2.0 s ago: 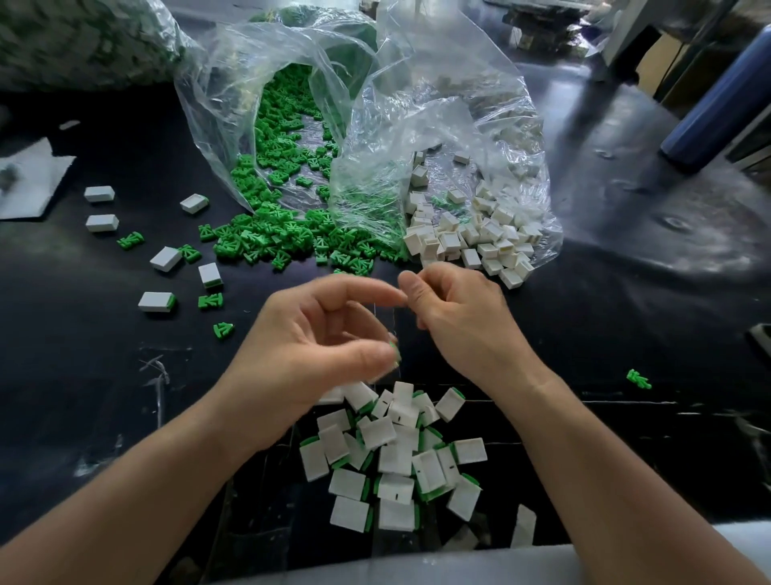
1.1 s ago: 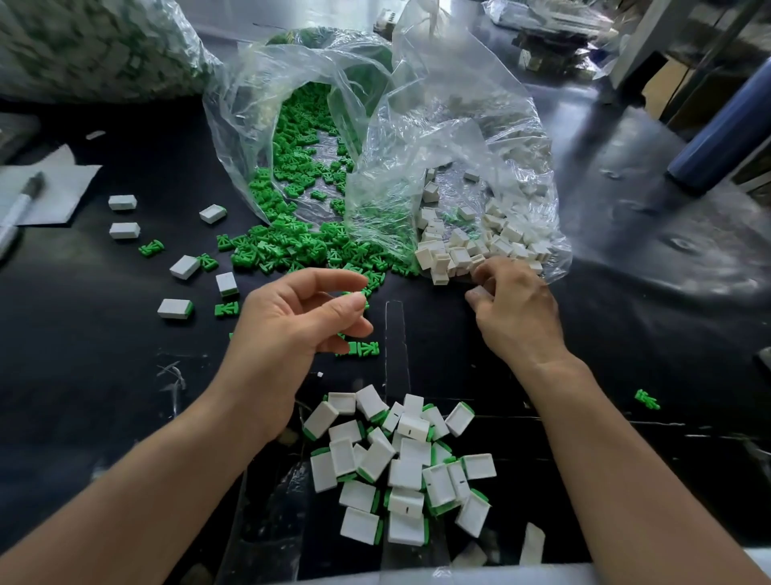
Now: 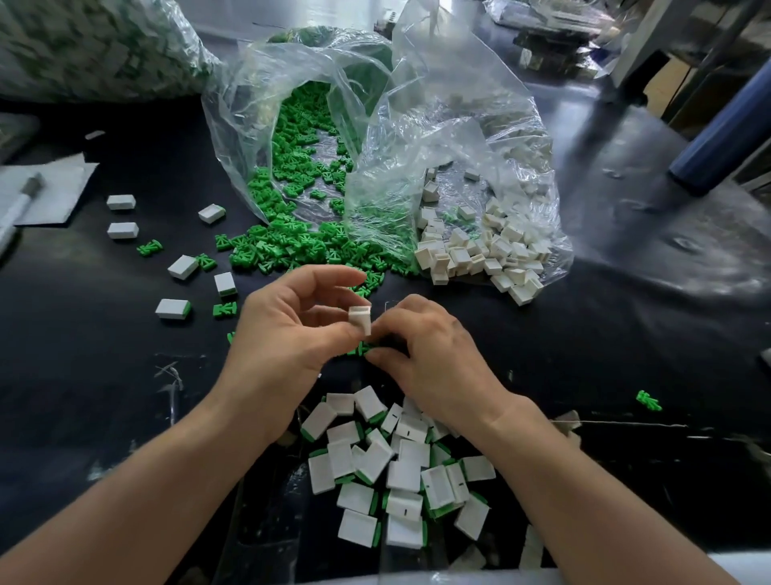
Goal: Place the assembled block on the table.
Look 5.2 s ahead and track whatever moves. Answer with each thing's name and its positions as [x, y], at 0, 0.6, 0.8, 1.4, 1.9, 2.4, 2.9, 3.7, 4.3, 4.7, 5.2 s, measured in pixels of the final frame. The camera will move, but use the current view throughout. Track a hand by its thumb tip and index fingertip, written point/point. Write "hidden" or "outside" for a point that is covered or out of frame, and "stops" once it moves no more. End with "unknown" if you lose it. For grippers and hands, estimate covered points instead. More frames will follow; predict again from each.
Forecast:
white block: [360, 318] [363, 316] [371, 319] [376, 326] [374, 331] [371, 321] [374, 330] [371, 329] [372, 342] [385, 325] [384, 327]
green plastic clip: [363, 350] [406, 305] [401, 315] [385, 319] [381, 330] [380, 317] [382, 329] [380, 328] [390, 324] stops
left hand: [371, 324]/[379, 284] [371, 325]/[375, 283] [378, 327]/[379, 292] [389, 335]/[390, 299] [387, 336]/[384, 295] [383, 329]/[380, 293] [389, 341]/[386, 293] [386, 340]/[382, 288] [395, 360]/[393, 290] [391, 340]/[392, 281] [392, 339]/[393, 283]
right hand: [363, 345]/[358, 329] [393, 308]/[397, 297] [390, 302]/[399, 301] [382, 308]/[388, 309] [375, 323]/[383, 323] [381, 312]/[390, 341] [381, 320]/[403, 349] [380, 312]/[394, 350] [378, 333]/[398, 355] [408, 276]/[357, 358] [397, 289]/[366, 354]

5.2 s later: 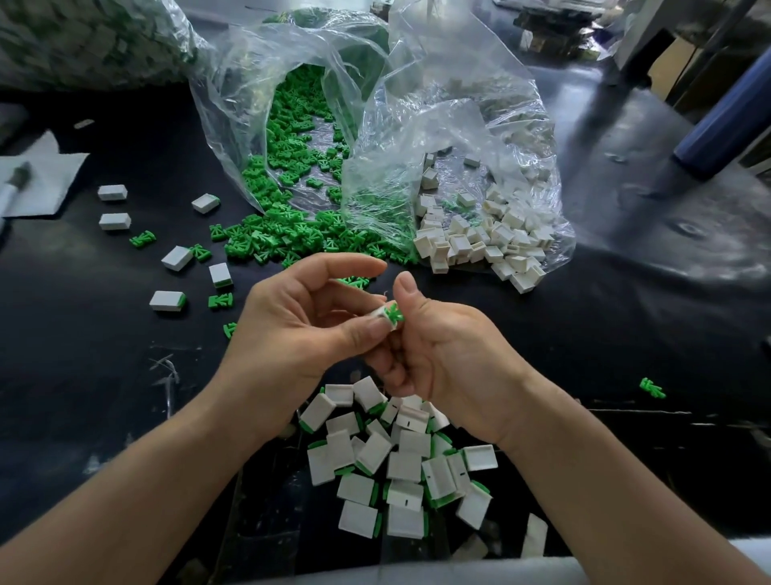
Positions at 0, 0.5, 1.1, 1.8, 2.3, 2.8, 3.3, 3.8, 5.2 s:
left hand: [391, 328]/[391, 270] [393, 335]/[397, 273] [398, 336]/[392, 266] [393, 316]/[393, 256] [385, 321]/[394, 266] [379, 328]/[389, 263] [375, 328]/[386, 263] [373, 332]/[386, 270] [397, 337]/[385, 269]
right hand: [396, 277]/[365, 343] [382, 278]/[368, 347] [379, 281]/[362, 341] [389, 278]/[351, 343] [384, 288]/[369, 358] [375, 289]/[340, 315] [372, 290]/[339, 309] [366, 294]/[340, 315] [382, 301]/[390, 322]

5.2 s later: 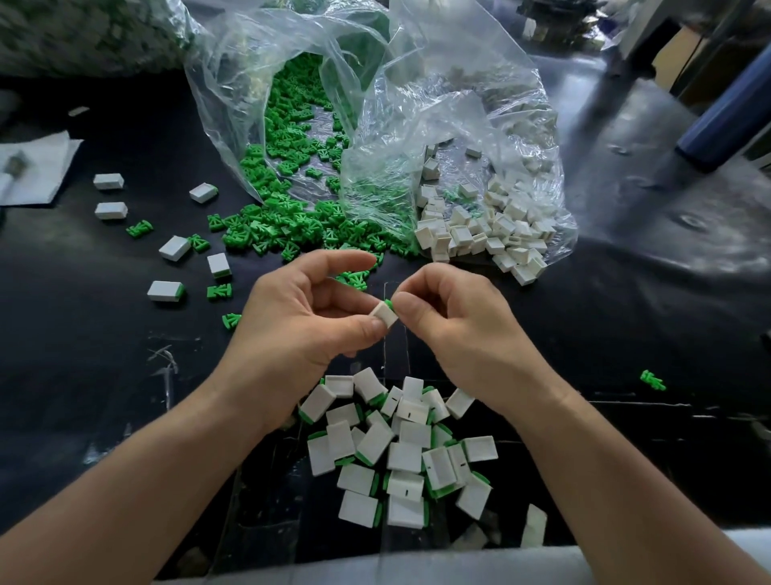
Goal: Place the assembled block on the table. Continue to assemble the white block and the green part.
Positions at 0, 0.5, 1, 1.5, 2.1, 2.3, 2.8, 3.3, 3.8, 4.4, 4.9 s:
white block: [383, 315] [415, 431] stops
green plastic clip: [390, 305] [429, 422] stops
white block: hidden hidden hidden [367, 307] [334, 273] [337, 276] [367, 295] [372, 300] [375, 301] [371, 325] [373, 320]
green plastic clip: hidden hidden hidden hidden [338, 331] [361, 340] [398, 291] [388, 293] [387, 295] [380, 325] [386, 316]
left hand: [398, 328]/[386, 259] [430, 373]/[436, 327] [392, 320]/[398, 303] [378, 308]/[374, 273] [337, 275]/[328, 242] [343, 278]/[332, 243] [369, 300]/[368, 270] [377, 304]/[373, 273] [385, 312]/[380, 279] [387, 339]/[384, 273] [395, 341]/[391, 264]
right hand: [382, 292]/[390, 313] [431, 262]/[426, 240] [447, 255]/[440, 224] [361, 290]/[368, 282] [348, 338]/[328, 324] [363, 336]/[356, 332] [395, 286]/[398, 284] [385, 282]/[389, 284] [381, 289]/[377, 299] [379, 315]/[396, 337] [378, 316]/[396, 340]

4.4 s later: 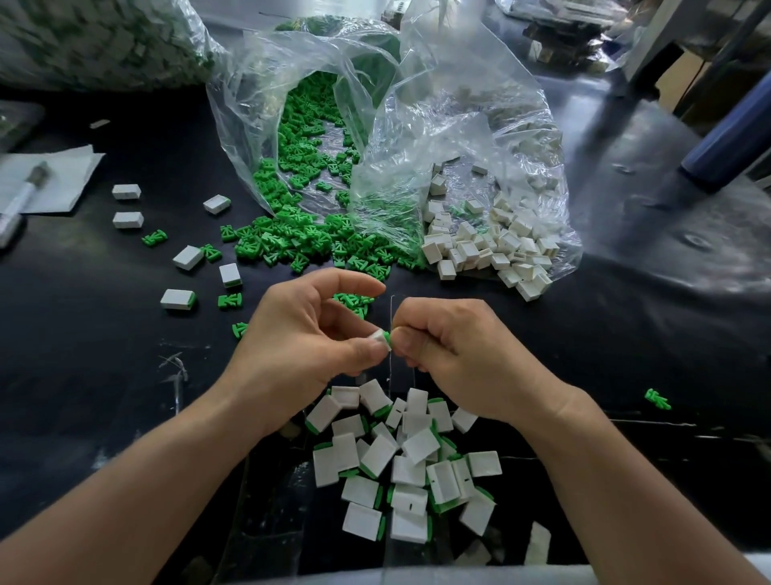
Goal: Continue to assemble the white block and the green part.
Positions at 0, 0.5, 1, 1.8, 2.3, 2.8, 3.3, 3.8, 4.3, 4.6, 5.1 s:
white block: [378, 338] [380, 333] [389, 321] [386, 329] [388, 327] [387, 324] [386, 319] [385, 329] [393, 316] [392, 319] [388, 328]
green plastic clip: [387, 338] [393, 330] [400, 320] [399, 329] [399, 329] [397, 325] [397, 319] [396, 331] [404, 313] [404, 318] [400, 330]
left hand: [393, 352]/[391, 287] [401, 354]/[399, 279] [399, 339]/[401, 281] [400, 342]/[400, 279] [400, 343]/[399, 272] [410, 350]/[395, 270] [397, 333]/[392, 262] [414, 353]/[397, 262] [408, 331]/[397, 264] [408, 334]/[400, 270] [423, 352]/[403, 266]
right hand: [386, 328]/[403, 350] [385, 329]/[402, 353] [402, 280]/[368, 357] [385, 287]/[385, 352] [387, 285]/[386, 356] [392, 283]/[385, 353] [390, 277]/[346, 341] [378, 290]/[338, 375] [419, 263]/[366, 362] [404, 279]/[377, 355] [397, 290]/[381, 355]

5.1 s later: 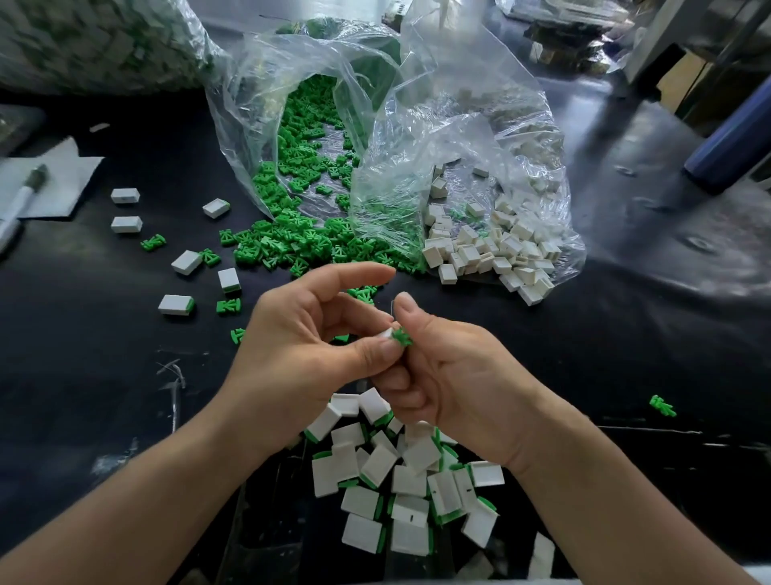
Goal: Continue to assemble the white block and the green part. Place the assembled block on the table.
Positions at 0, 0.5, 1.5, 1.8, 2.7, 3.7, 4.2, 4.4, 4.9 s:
white block: [388, 335] [387, 341] [392, 342] [397, 350] [410, 376] [427, 458] stops
green plastic clip: [400, 337] [398, 343] hidden hidden [424, 362] [426, 480] stops
white block: hidden hidden hidden hidden hidden [469, 274] [385, 330] [383, 311] [346, 284]
left hand: [424, 361]/[403, 272] [414, 358]/[403, 264] [393, 344]/[401, 282] [388, 352]/[402, 290] [445, 389]/[432, 319] [388, 322]/[393, 304] [403, 339]/[401, 312] [381, 311]/[387, 303] [344, 282]/[350, 267]
right hand: [397, 298]/[381, 364] [382, 297]/[387, 360] [379, 301]/[373, 368] [376, 302]/[349, 337] [408, 291]/[414, 329] [451, 270]/[454, 238] [376, 300]/[384, 307] [392, 286]/[391, 301] [376, 345]/[354, 305]

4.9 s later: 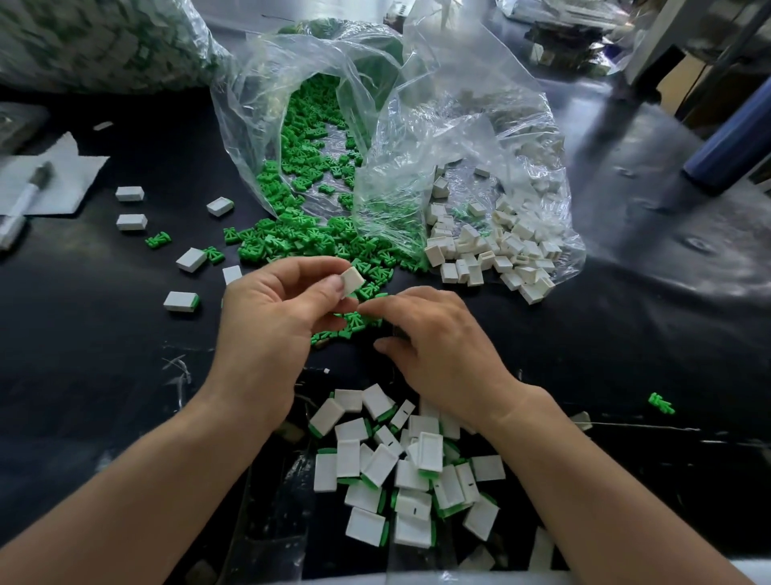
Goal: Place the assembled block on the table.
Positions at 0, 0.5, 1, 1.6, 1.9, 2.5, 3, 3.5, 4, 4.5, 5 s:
white block: [351, 281] [351, 285] [376, 306] [375, 313] [380, 313] [385, 322] [385, 328] [383, 335] [397, 321] [396, 318] [395, 331]
green plastic clip: [371, 321] [385, 328] [404, 297] [398, 305] [397, 307] [397, 316] [393, 325] [400, 321] [409, 316] [407, 316] [391, 321]
left hand: [348, 279]/[355, 265] [354, 291]/[359, 273] [383, 309]/[384, 296] [377, 318]/[377, 292] [389, 324]/[400, 302] [398, 327]/[396, 318] [398, 337]/[393, 295] [405, 353]/[405, 292] [405, 335]/[408, 281] [418, 333]/[407, 275] [405, 326]/[414, 284]
right hand: [378, 343]/[357, 302] [381, 329]/[378, 314] [403, 292]/[396, 285] [397, 297]/[390, 293] [396, 297]/[389, 295] [395, 302]/[386, 307] [394, 313]/[409, 339] [385, 329]/[406, 349] [412, 280]/[366, 356] [405, 279]/[369, 347] [394, 295]/[370, 347]

